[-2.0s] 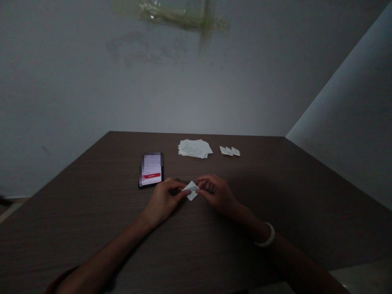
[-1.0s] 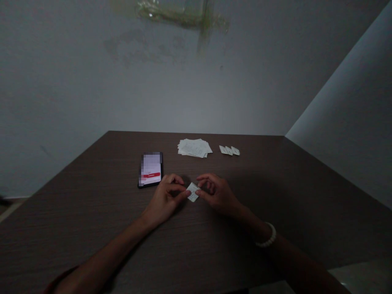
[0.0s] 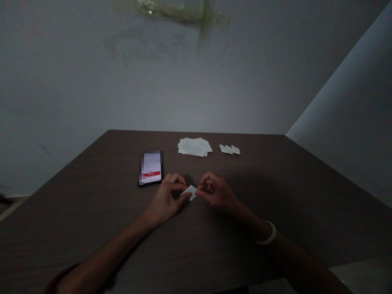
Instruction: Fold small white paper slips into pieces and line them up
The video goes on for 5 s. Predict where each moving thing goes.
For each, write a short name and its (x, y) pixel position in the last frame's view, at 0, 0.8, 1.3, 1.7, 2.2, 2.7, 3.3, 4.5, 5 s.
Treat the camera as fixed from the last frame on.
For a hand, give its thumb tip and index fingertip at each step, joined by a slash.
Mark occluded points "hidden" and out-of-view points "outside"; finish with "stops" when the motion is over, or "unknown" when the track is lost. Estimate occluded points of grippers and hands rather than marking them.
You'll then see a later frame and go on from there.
left hand: (191, 193)/(192, 196) (184, 192)/(185, 196) (183, 193)/(188, 195) (188, 196)/(186, 198) (189, 195)/(191, 196) (188, 196)/(186, 200) (188, 195)/(184, 199) (189, 196)/(191, 190) (189, 197)/(189, 192)
right hand: (196, 193)/(202, 186) (200, 194)/(197, 196) (205, 191)/(198, 194) (204, 197)/(197, 199) (196, 195)/(194, 193) (196, 195)/(200, 195) (196, 194)/(199, 191) (195, 198)/(194, 187) (196, 198)/(194, 188)

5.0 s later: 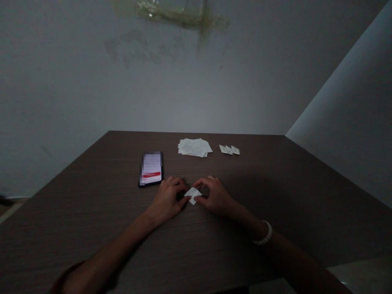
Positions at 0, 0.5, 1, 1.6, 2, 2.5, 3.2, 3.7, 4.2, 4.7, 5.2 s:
left hand: (189, 197)/(190, 193) (188, 197)/(187, 199) (184, 199)/(188, 203) (191, 202)/(188, 201) (190, 202)/(188, 200) (191, 196)/(193, 199) (193, 198)/(195, 204) (192, 197)/(194, 200) stops
right hand: (197, 198)/(195, 189) (198, 196)/(198, 196) (203, 195)/(197, 200) (202, 201)/(198, 203) (197, 201)/(199, 199) (199, 196)/(200, 195) (196, 197)/(198, 199) stops

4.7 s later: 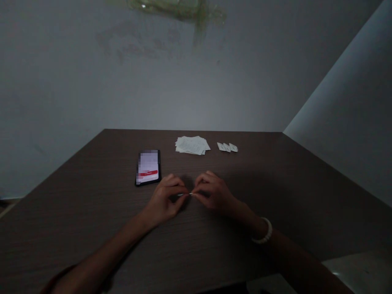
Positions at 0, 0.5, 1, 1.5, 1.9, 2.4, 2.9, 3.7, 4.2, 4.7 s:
small folded white paper slip: (190, 194) (191, 194) (190, 193) (191, 189) (192, 191) (192, 190) (192, 188) (191, 188) stops
left hand: (189, 194)/(190, 199) (189, 195)/(190, 198) (188, 195)/(190, 200) (184, 190)/(186, 192) (188, 191)/(186, 195) (189, 192)/(189, 190) (187, 192)/(192, 189) (189, 191)/(192, 192) (186, 189)/(189, 186) (185, 188)/(190, 185)
right hand: (193, 196)/(193, 195) (195, 194)/(195, 196) (193, 195)/(194, 195) (200, 188)/(199, 188) (197, 190)/(197, 191) (197, 186)/(199, 191) (198, 183)/(196, 187) (194, 188)/(194, 190) (196, 187)/(195, 185) (194, 191)/(190, 180)

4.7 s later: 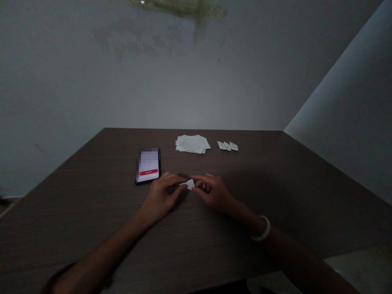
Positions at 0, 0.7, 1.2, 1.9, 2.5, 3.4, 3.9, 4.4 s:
right hand: (194, 190)/(190, 178) (192, 196)/(190, 184) (193, 195)/(189, 184) (193, 194)/(188, 183) (193, 193)/(188, 183) (192, 194)/(189, 188) stops

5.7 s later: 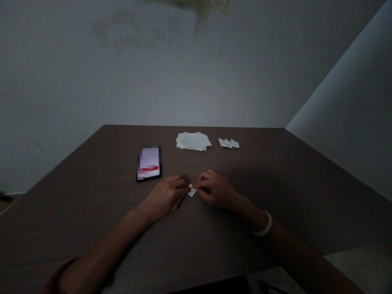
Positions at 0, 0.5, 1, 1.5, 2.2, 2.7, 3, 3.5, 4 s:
right hand: (198, 190)/(193, 189) (194, 193)/(193, 189) (195, 188)/(195, 190) (196, 189)/(192, 186) (199, 180)/(199, 182) (196, 183)/(195, 182) (195, 184)/(196, 185) stops

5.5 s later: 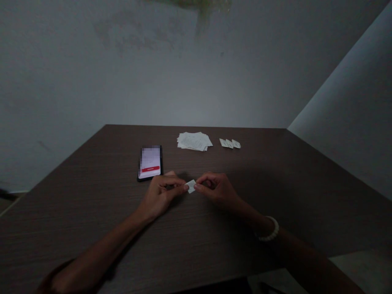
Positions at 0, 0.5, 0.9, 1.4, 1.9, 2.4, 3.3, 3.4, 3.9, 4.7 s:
left hand: (188, 187)/(189, 192) (191, 185)/(191, 192) (191, 187)/(191, 191) (190, 187)/(192, 185) (191, 187)/(192, 189) (191, 187)/(192, 191) (191, 185)/(191, 185) (190, 184)/(189, 185) stops
right hand: (195, 187)/(195, 188) (195, 186)/(195, 187) (195, 188)/(198, 191) (197, 191)/(198, 193) (196, 189)/(196, 190) (195, 188)/(193, 191) (199, 186)/(196, 187) (198, 186)/(195, 186) (195, 187)/(195, 186) (207, 185)/(198, 179)

